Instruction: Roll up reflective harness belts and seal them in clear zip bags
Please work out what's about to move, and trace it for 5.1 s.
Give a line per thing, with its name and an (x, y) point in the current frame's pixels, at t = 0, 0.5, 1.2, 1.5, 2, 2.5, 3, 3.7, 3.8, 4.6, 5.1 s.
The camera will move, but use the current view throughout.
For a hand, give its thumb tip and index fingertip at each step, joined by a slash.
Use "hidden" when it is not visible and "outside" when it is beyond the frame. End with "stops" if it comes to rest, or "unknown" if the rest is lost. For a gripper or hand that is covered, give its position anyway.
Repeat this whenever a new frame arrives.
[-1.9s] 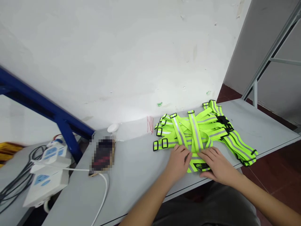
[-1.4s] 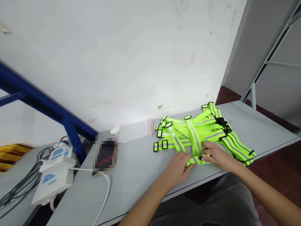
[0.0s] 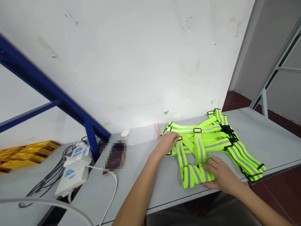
neon yellow reflective harness belt: (194, 166) (194, 165) (194, 164) (193, 166) (191, 165) (197, 166) (195, 165) (193, 149) (192, 149) (191, 157) (199, 158)
left hand: (179, 139)/(179, 138) (179, 135)/(178, 133) (185, 141)/(184, 138) (190, 191)/(188, 170) (189, 168)/(191, 164) (195, 182)/(190, 164) (187, 174)/(188, 167) (190, 154)/(188, 148) (190, 151)/(188, 146) (186, 158)/(192, 155) (192, 159)/(187, 144)
right hand: (203, 182)/(201, 167) (202, 182)/(201, 168) (203, 178)/(200, 165) (203, 180)/(198, 166) (194, 174)/(193, 158) (211, 162)/(211, 161) (206, 170)/(206, 176) (200, 155)/(200, 146) (201, 152)/(199, 149) (191, 165)/(187, 152) (192, 148)/(188, 148)

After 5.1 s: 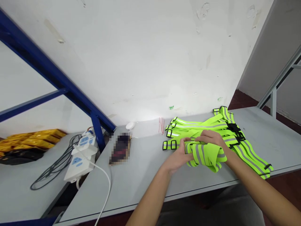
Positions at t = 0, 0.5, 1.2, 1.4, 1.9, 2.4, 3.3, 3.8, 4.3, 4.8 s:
neon yellow reflective harness belt: (205, 154) (201, 149) (197, 141) (198, 141) (195, 142) (204, 140) (212, 141) (202, 156) (200, 153) (205, 143)
left hand: (198, 154)/(192, 140) (198, 150)/(197, 135) (192, 141)/(190, 133) (192, 142)/(190, 133) (198, 150)/(188, 128) (198, 134)/(202, 125) (204, 152)/(196, 138) (197, 133)/(196, 127) (200, 126)/(196, 125) (201, 145)/(210, 146)
right hand: (199, 144)/(195, 143) (205, 129)/(197, 122) (206, 139)/(200, 127) (215, 128)/(211, 124) (203, 148)/(203, 144) (203, 144)/(202, 132) (210, 133)/(203, 120) (205, 169)/(194, 152) (198, 160)/(193, 150) (204, 141)/(201, 143)

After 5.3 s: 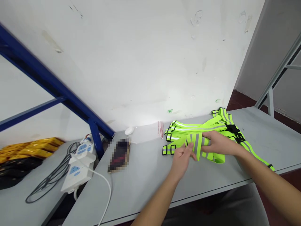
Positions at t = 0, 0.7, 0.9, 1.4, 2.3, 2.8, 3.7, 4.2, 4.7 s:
neon yellow reflective harness belt: (201, 147) (199, 142) (196, 141) (205, 157) (191, 142) (189, 143) (190, 138) (194, 141) (194, 136)
left hand: (192, 144)/(196, 161) (195, 143)/(193, 139) (192, 143)/(190, 139) (199, 161)/(198, 151) (187, 139)/(187, 135) (191, 141)/(190, 135) (188, 140)/(183, 133) (191, 141)/(194, 140) (194, 142)/(182, 135)
right hand: (202, 147)/(202, 147) (202, 132)/(202, 131) (214, 120)/(205, 126) (202, 135)/(194, 153) (198, 151)/(186, 140) (193, 158)/(186, 140) (196, 145)/(194, 133) (195, 146)/(192, 133) (197, 139)/(197, 138)

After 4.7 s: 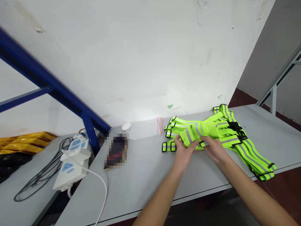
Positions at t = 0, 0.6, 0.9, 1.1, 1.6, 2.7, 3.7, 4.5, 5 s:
neon yellow reflective harness belt: (197, 134) (202, 134) (202, 135) (201, 137) (196, 148) (184, 139) (179, 135) (185, 138) (188, 142)
left hand: (196, 140)/(184, 132) (194, 145)/(201, 134) (207, 153)/(206, 135) (194, 141)/(194, 129) (200, 148)/(195, 134) (184, 134)/(180, 131) (182, 135)/(172, 130) (181, 139)/(175, 127) (181, 137)/(188, 132)
right hand: (200, 137)/(199, 136) (201, 136)/(202, 132) (202, 137)/(203, 133) (200, 139)/(200, 133) (197, 149)/(194, 134) (191, 137)/(192, 135) (190, 139)/(186, 136) (184, 137)/(191, 134) (186, 143)/(191, 134)

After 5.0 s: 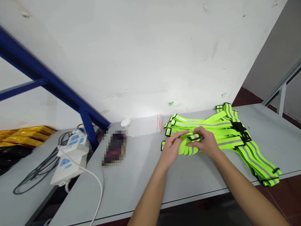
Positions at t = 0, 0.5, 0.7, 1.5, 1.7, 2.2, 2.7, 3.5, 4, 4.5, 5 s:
neon yellow reflective harness belt: (189, 143) (189, 141) (188, 141) (179, 142) (177, 142) (189, 139) (206, 143) (205, 149) (202, 148) (204, 147) (201, 149)
clear zip bag: (145, 126) (145, 126) (145, 126) (145, 126) (145, 126) (143, 127) (183, 130) (185, 130) (185, 124) (190, 125) (184, 125)
left hand: (182, 137)/(189, 133) (194, 142)/(190, 137) (193, 141)/(186, 139) (180, 136)/(174, 132) (165, 128)/(163, 130) (152, 127)/(153, 128) (185, 145)/(184, 145) (197, 147)/(198, 148) (197, 146)/(199, 149) (198, 149)/(200, 148) (199, 145)/(203, 141)
right hand: (187, 143)/(192, 134) (193, 131)/(194, 135) (196, 129)/(196, 130) (176, 150)/(183, 129) (176, 150)/(180, 132) (185, 143)/(189, 129) (200, 150)/(206, 131) (200, 155)/(209, 140) (197, 153)/(205, 139) (201, 147)/(210, 138) (202, 148)/(205, 142)

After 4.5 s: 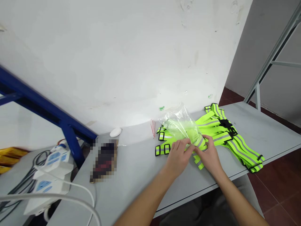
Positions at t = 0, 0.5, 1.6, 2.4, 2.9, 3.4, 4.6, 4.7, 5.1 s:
neon yellow reflective harness belt: (197, 146) (194, 147) (196, 147) (191, 148) (186, 146) (190, 140) (199, 147) (200, 147) (197, 150)
clear zip bag: (181, 127) (176, 127) (186, 132) (182, 135) (177, 134) (188, 134) (199, 148) (200, 148) (198, 152)
left hand: (190, 148)/(193, 147) (192, 144)/(195, 140) (204, 146)/(202, 140) (192, 139)/(191, 136) (186, 136)/(187, 134) (201, 146)/(200, 141) (208, 177)/(200, 169) (204, 165)/(202, 152) (189, 162)/(200, 154)
right hand: (194, 146)/(201, 137) (195, 147)/(197, 141) (203, 145)/(202, 136) (203, 146)/(203, 145) (194, 154)/(196, 148) (199, 152)/(205, 147) (209, 156)/(219, 164) (207, 156)/(217, 166) (203, 163)/(211, 173)

